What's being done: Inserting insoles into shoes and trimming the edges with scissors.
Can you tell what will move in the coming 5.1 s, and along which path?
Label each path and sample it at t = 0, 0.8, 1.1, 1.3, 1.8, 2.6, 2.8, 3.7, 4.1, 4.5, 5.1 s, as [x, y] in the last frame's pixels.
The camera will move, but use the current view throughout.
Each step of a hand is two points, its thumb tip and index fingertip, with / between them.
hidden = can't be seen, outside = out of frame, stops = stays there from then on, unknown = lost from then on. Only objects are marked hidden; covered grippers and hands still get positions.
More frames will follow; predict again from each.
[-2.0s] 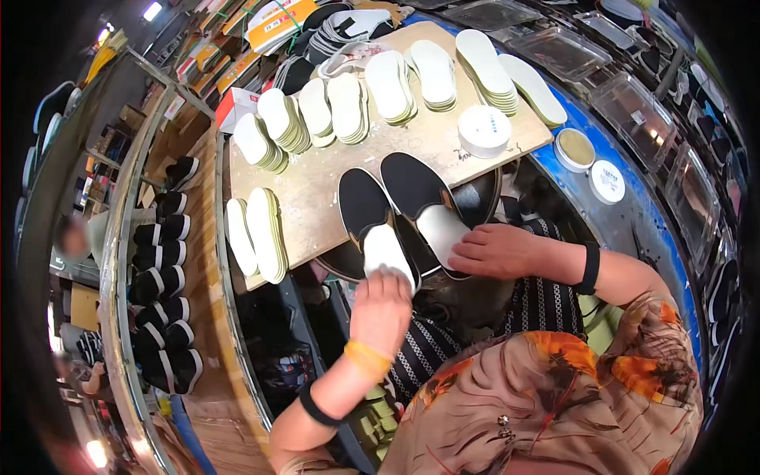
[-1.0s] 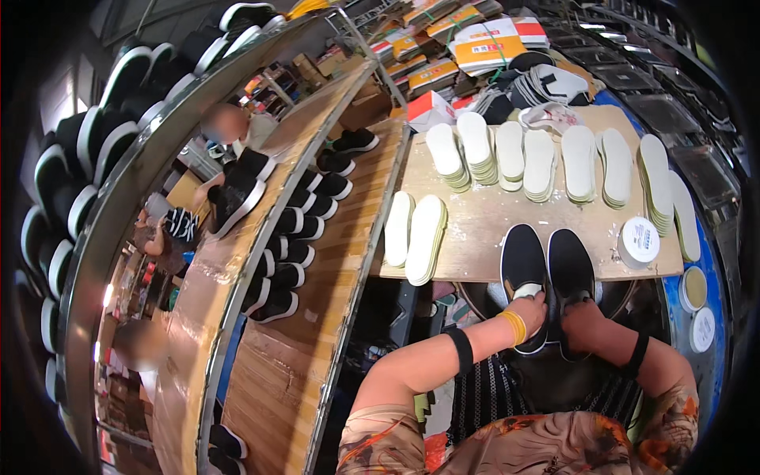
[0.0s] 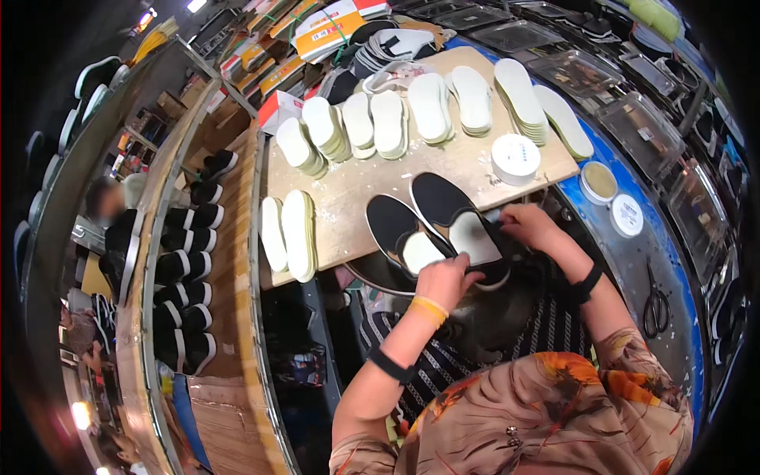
pair of black slip-on shoes: [437, 230] [206, 169] [205, 176] stops
pair of black slip-on shoes: [122, 252] [122, 252] [122, 252] [122, 252] [136, 235] [157, 156] [309, 172] [431, 235] [433, 241] stops
white insole with green underside: hidden hidden hidden hidden hidden hidden hidden [300, 137] [300, 137] [300, 135] [304, 189]
white insole with green underside: hidden hidden hidden hidden hidden hidden hidden [326, 119] [326, 119] [323, 121] [440, 109]
left hand: [482, 274]/[463, 270] [207, 180]/[202, 175] [210, 180]/[197, 171] [255, 143]/[249, 132] [136, 216]/[118, 219] [94, 234]/[105, 202] [216, 254]/[226, 199] [422, 270]/[394, 249] [339, 203]/[326, 195] [321, 163]/[311, 152] [240, 230]/[251, 225]
right hand: [508, 231]/[508, 222] [531, 277]/[538, 269] [531, 279]/[539, 270] [523, 268]/[533, 261] [505, 256]/[514, 254] [496, 256]/[502, 252] [496, 258]/[492, 245] [469, 255]/[477, 219] [439, 157]/[445, 147] [346, 146]/[341, 137] [511, 64]/[505, 46]

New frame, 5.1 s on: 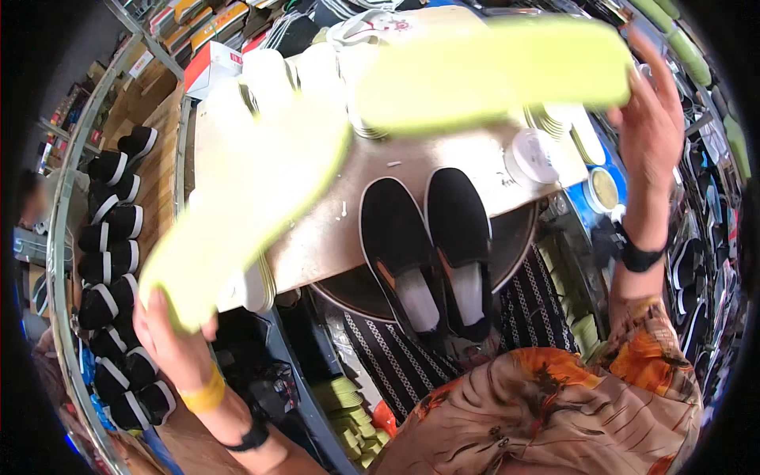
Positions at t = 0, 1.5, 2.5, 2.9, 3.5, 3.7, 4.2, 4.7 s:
pair of black slip-on shoes: [430, 258] [444, 233] [437, 251] [422, 244] [432, 237] [437, 252] [438, 266] [58, 143]
white insole with green underside: [247, 204] hidden [481, 334] [445, 295] [445, 318] [446, 326] [446, 350] hidden
white insole with green underside: [493, 74] [548, 256] [489, 278] [470, 272] [487, 285] [494, 291] [515, 306] hidden
left hand: [149, 289]/[164, 266] [443, 311]/[435, 273] [479, 346]/[481, 325] [434, 306]/[420, 294] [424, 291]/[421, 257] [452, 325]/[441, 269] [501, 312]/[474, 307] unknown
right hand: [637, 69]/[620, 36] [539, 267]/[526, 254] [486, 299]/[482, 292] [478, 308]/[467, 294] [484, 289]/[469, 263] [506, 313]/[486, 287] [558, 284]/[547, 242] [517, 273]/[499, 238]

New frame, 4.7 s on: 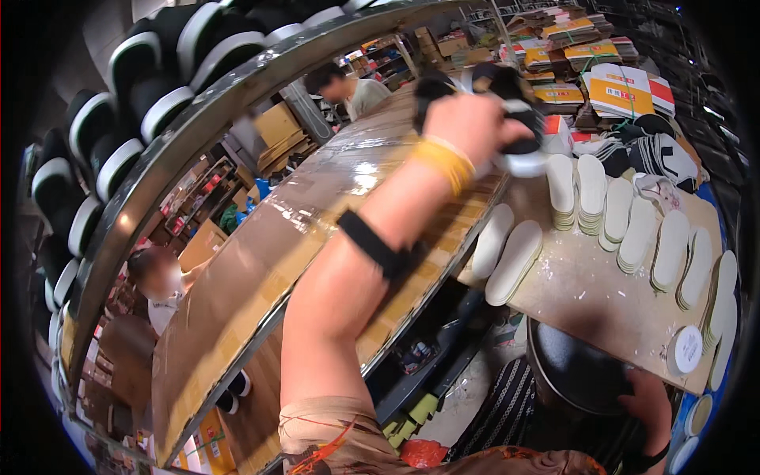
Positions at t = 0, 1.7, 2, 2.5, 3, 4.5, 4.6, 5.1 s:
pair of black slip-on shoes: [481, 109] [402, 97] [402, 97] hidden hidden hidden hidden hidden
pair of black slip-on shoes: hidden [695, 360] [595, 338] [597, 354] [579, 350] [547, 376] [547, 377] [526, 356]
left hand: [525, 134]/[490, 119] [630, 376]/[624, 350] [581, 362]/[561, 337] [591, 378]/[580, 369] [576, 353]/[556, 352] [522, 376]/[536, 365] [522, 375]/[534, 367] [516, 364]/[520, 365]
right hand: [621, 402]/[630, 373] [669, 411]/[674, 409] [576, 396]/[586, 396] [614, 410]/[619, 391] unknown

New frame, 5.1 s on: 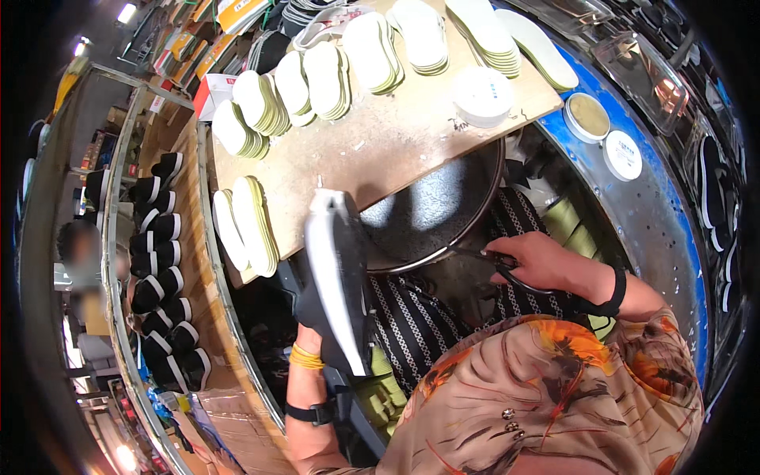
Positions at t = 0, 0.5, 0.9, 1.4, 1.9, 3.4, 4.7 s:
pair of black slip-on shoes: [336, 279] [333, 278] [357, 279] [319, 249] [343, 254] outside hidden
black-handled scissors: [493, 259] [455, 237] [477, 238] [458, 256] [450, 260] [387, 298] [530, 91]
left hand: [336, 294]/[341, 290] [330, 301]/[335, 296] [328, 301]/[328, 288] [371, 291]/[374, 276] [395, 261]/[400, 248] [261, 414]/[258, 419] [435, 245]/[427, 232]
right hand: [497, 283]/[492, 251] [470, 278]/[453, 225] [492, 273]/[478, 228] [471, 290]/[457, 243] [468, 288]/[459, 250] [417, 281]/[411, 257] [519, 126]/[513, 97]

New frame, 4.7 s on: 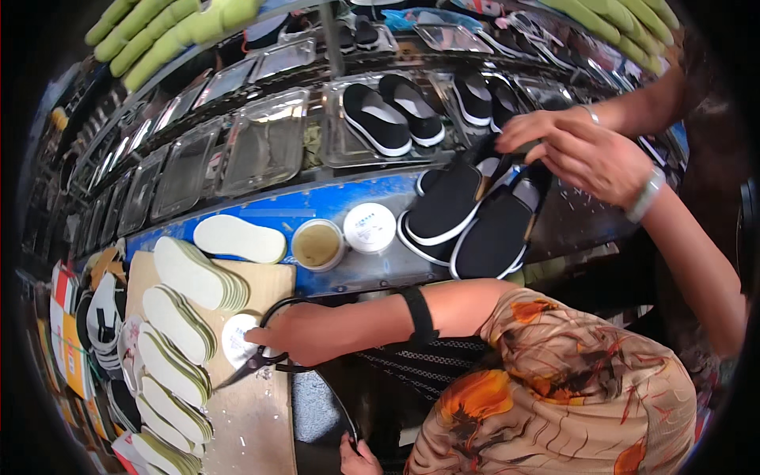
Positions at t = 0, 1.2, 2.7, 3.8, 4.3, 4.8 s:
pair of black slip-on shoes: [477, 214] [488, 223] outside [314, 474] outside outside
black-handled scissors: [261, 356] [505, 177] [529, 184] [368, 239] stops
left hand: [362, 440]/[348, 437] [483, 223]/[476, 208] outside [331, 473]/outside outside outside
right hand: [292, 351]/[264, 340] [520, 203]/[505, 161] [534, 191]/[534, 168] [349, 450]/[318, 442] outside/[332, 472] outside

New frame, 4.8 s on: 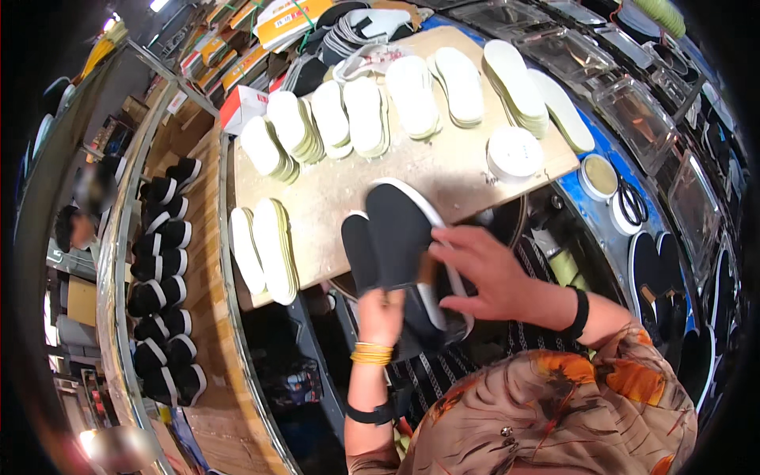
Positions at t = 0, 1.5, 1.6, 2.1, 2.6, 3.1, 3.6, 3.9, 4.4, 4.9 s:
pair of black slip-on shoes: [401, 264] [412, 266] [412, 266] [412, 266] [403, 256] [405, 260] [405, 256] [407, 252] [311, 253] hidden
white insole with green underside: hidden [322, 345] [340, 364] [400, 317] [391, 285] [393, 302] [395, 300] [395, 291] hidden hidden
white insole with green underside: hidden [527, 209] [537, 253] [467, 339] [444, 283] [445, 295] [438, 262] [433, 268] [320, 292] hidden
left hand: [405, 287]/[394, 287] [230, 380]/[246, 375] [265, 398]/[276, 395] [412, 356]/[410, 333] [401, 316]/[396, 317] [455, 318]/[462, 305] [441, 330]/[436, 314] [429, 299]/[401, 294] [271, 277]/[269, 287] [140, 122]/[141, 111]
right hand: [449, 299]/[438, 249] [623, 151]/[613, 140] [624, 192]/[614, 189] [499, 396]/[472, 402] [473, 327]/[469, 317] [470, 348]/[463, 340] [450, 300]/[447, 285] [453, 303]/[445, 293] [535, 222]/[529, 214] [539, 262]/[540, 242]

